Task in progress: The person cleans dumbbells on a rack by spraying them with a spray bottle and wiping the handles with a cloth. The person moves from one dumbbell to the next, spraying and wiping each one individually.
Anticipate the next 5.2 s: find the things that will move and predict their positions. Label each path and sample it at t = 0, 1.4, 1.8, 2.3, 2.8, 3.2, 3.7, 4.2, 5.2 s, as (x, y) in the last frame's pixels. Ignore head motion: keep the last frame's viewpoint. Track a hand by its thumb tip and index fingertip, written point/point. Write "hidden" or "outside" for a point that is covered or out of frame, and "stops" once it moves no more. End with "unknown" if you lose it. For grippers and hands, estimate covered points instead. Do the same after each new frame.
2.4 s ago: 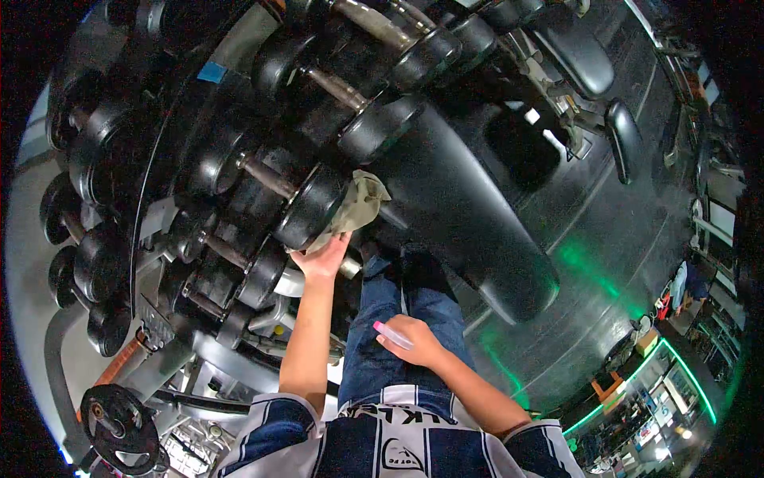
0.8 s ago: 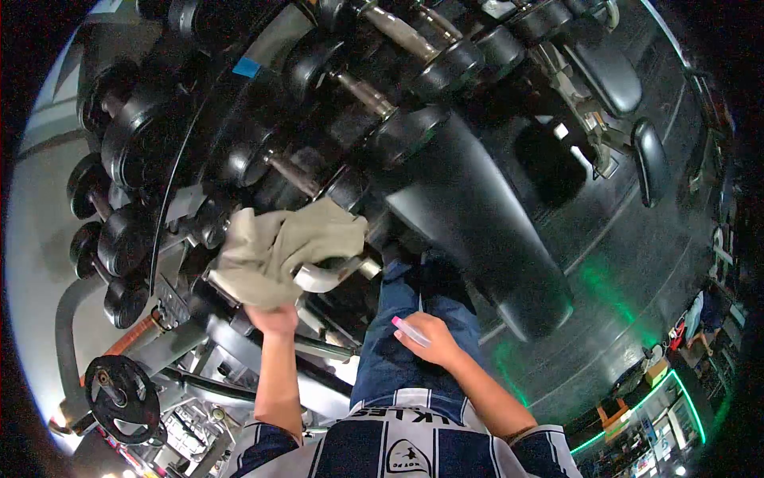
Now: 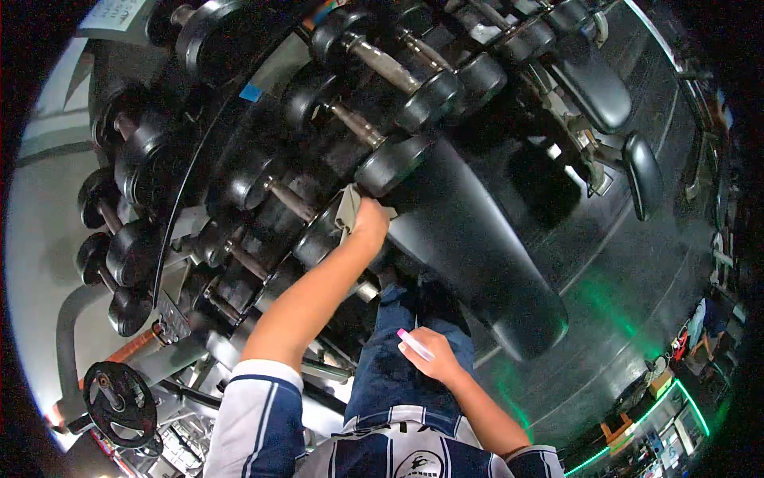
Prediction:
beige cleaning cloth: (351, 210) (240, 365) (147, 471) outside outside outside (211, 416) (79, 300) (33, 222)
small clear spray bottle with pink nozzle: (417, 347) (402, 395) (439, 417) (463, 425) (457, 418) (490, 412) (504, 365) (349, 209) hidden
left hand: (370, 223)/(368, 220) (189, 373)/(207, 345) (115, 452)/(107, 430) outside/(131, 477) outside/(143, 452) (263, 477)/(239, 440) (217, 393)/(210, 375) (87, 280)/(72, 252) unknown
right hand: (401, 346)/(406, 341) (375, 401)/(386, 387) (402, 425)/(411, 399) (423, 429)/(438, 415) (416, 420)/(425, 407) (447, 414)/(452, 400) (461, 345)/(458, 328) (259, 148)/(281, 144) unknown

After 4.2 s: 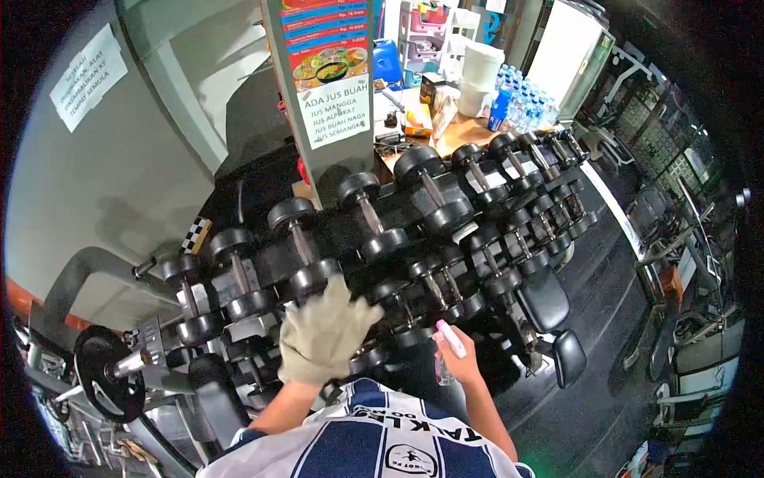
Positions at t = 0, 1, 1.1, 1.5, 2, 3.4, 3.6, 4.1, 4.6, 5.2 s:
beige cleaning cloth: (325, 332) (320, 280) (314, 281) (318, 276) (292, 215) (375, 204) (367, 202) (370, 194) (378, 212) (357, 232)
small clear spray bottle with pink nozzle: (449, 349) (411, 246) (408, 245) (408, 247) (408, 287) (420, 336) (424, 344) (418, 343) (430, 358) (451, 383)
left hand: (349, 331)/(356, 319) (346, 269)/(345, 254) (343, 264)/(345, 252) (325, 250)/(343, 252) (306, 192)/(308, 186) (372, 171)/(371, 168) (364, 164)/(367, 174) (365, 173)/(365, 175) (387, 212)/(384, 214) (327, 236)/(343, 228)
right hand: (438, 334)/(436, 332) (393, 219)/(398, 232) (391, 220)/(396, 232) (392, 222)/(395, 233) (399, 264)/(398, 268) (406, 321)/(409, 329) (410, 331)/(413, 337) (406, 329)/(410, 335) (419, 344)/(420, 349) (440, 369)/(440, 371)

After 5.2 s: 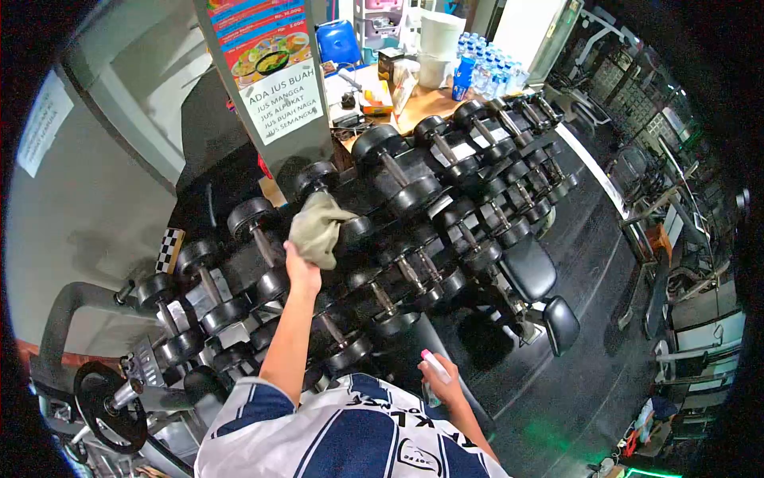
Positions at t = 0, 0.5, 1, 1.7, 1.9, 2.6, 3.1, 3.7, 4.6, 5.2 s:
beige cleaning cloth: (318, 227) (283, 319) (319, 347) (367, 230) (362, 256) (343, 248) (384, 306) (387, 400) (392, 404) (395, 404)
small clear spray bottle with pink nozzle: (434, 374) (451, 382) (459, 393) (450, 383) (445, 372) (445, 389) (447, 403) (451, 403) (466, 412) (471, 417)
left hand: (286, 236)/(302, 225) (259, 332)/(270, 309) (355, 323)/(335, 312) (370, 223)/(367, 224) (370, 234)/(370, 232) (359, 261)/(361, 259) (376, 291)/(376, 287) (413, 400)/(415, 390) (415, 404)/(419, 388) (417, 400)/(422, 390)
right hand: (421, 360)/(422, 362) (436, 371)/(435, 372) (446, 384)/(445, 384) (439, 368)/(439, 369) (434, 357)/(435, 360) (438, 373)/(436, 375) (439, 386)/(438, 390) (440, 393)/(439, 391) (458, 402)/(455, 401) (465, 404)/(462, 405)

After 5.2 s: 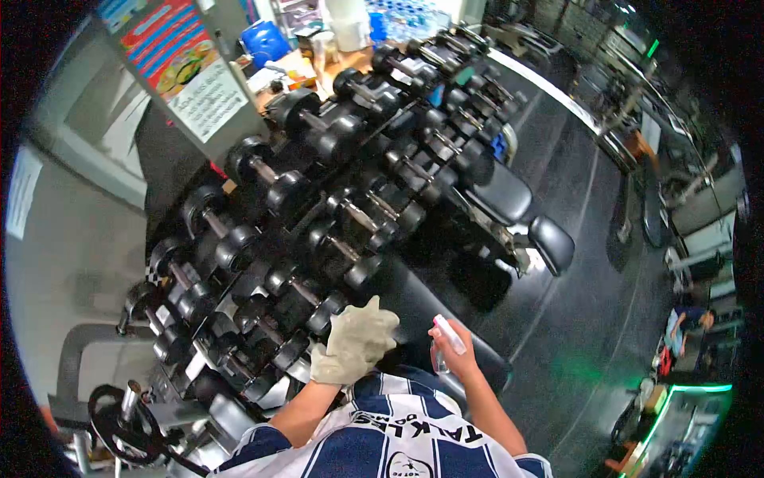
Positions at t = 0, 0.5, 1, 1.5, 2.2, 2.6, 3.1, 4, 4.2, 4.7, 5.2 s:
beige cleaning cloth: (356, 341) (369, 366) (429, 378) (495, 444) (510, 420) (566, 438) (575, 418) (577, 318) (580, 305) (583, 272) (513, 248)
small clear spray bottle with pink nozzle: (446, 342) (449, 405) (491, 434) (526, 453) (550, 460) (593, 453) (619, 439) (645, 321) (639, 289) (618, 234) (573, 212)
left hand: (379, 332)/(381, 320) (397, 365)/(405, 356) (462, 381)/(472, 366) (522, 453)/(539, 443) (537, 421)/(546, 414) (593, 440)/(596, 427) (597, 410)/(602, 406) (599, 310)/(599, 302) (602, 291)/(601, 278) (599, 251)/(600, 235) (539, 221)/(531, 206)
right hand: (434, 327)/(434, 330) (442, 391)/(440, 392) (494, 421)/(490, 420) (528, 446)/(523, 442) (557, 453)/(554, 447) (600, 444)/(596, 442) (627, 430)/(622, 427) (646, 308)/(641, 310) (638, 280)/(633, 281) (615, 230)/(611, 233) (568, 211)/(564, 212)

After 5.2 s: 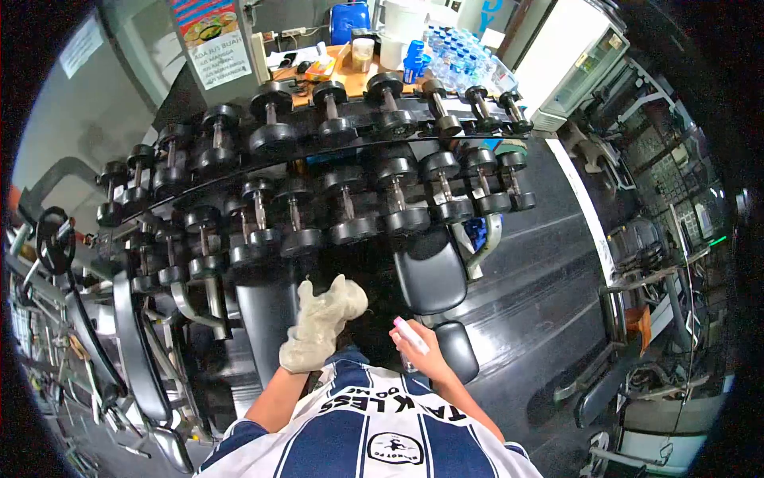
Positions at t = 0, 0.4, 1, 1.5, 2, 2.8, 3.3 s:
beige cleaning cloth: (320, 323) (315, 305) (329, 289) (383, 262) (366, 268) (424, 251) (420, 254)
small clear spray bottle with pink nozzle: (411, 341) (399, 316) (407, 285) (433, 262) (448, 264) stops
left hand: (349, 317)/(356, 298) (334, 295)/(350, 271) (353, 265)/(360, 253) (407, 255)/(412, 244) (388, 271)/(380, 272) (426, 262)/(420, 264) (391, 253)/(387, 258)
right hand: (395, 334)/(395, 332) (382, 310)/(386, 310) (394, 281)/(396, 274) (428, 262)/(428, 251) (443, 260)/(444, 258) (439, 261)/(447, 255) (429, 275)/(437, 279)

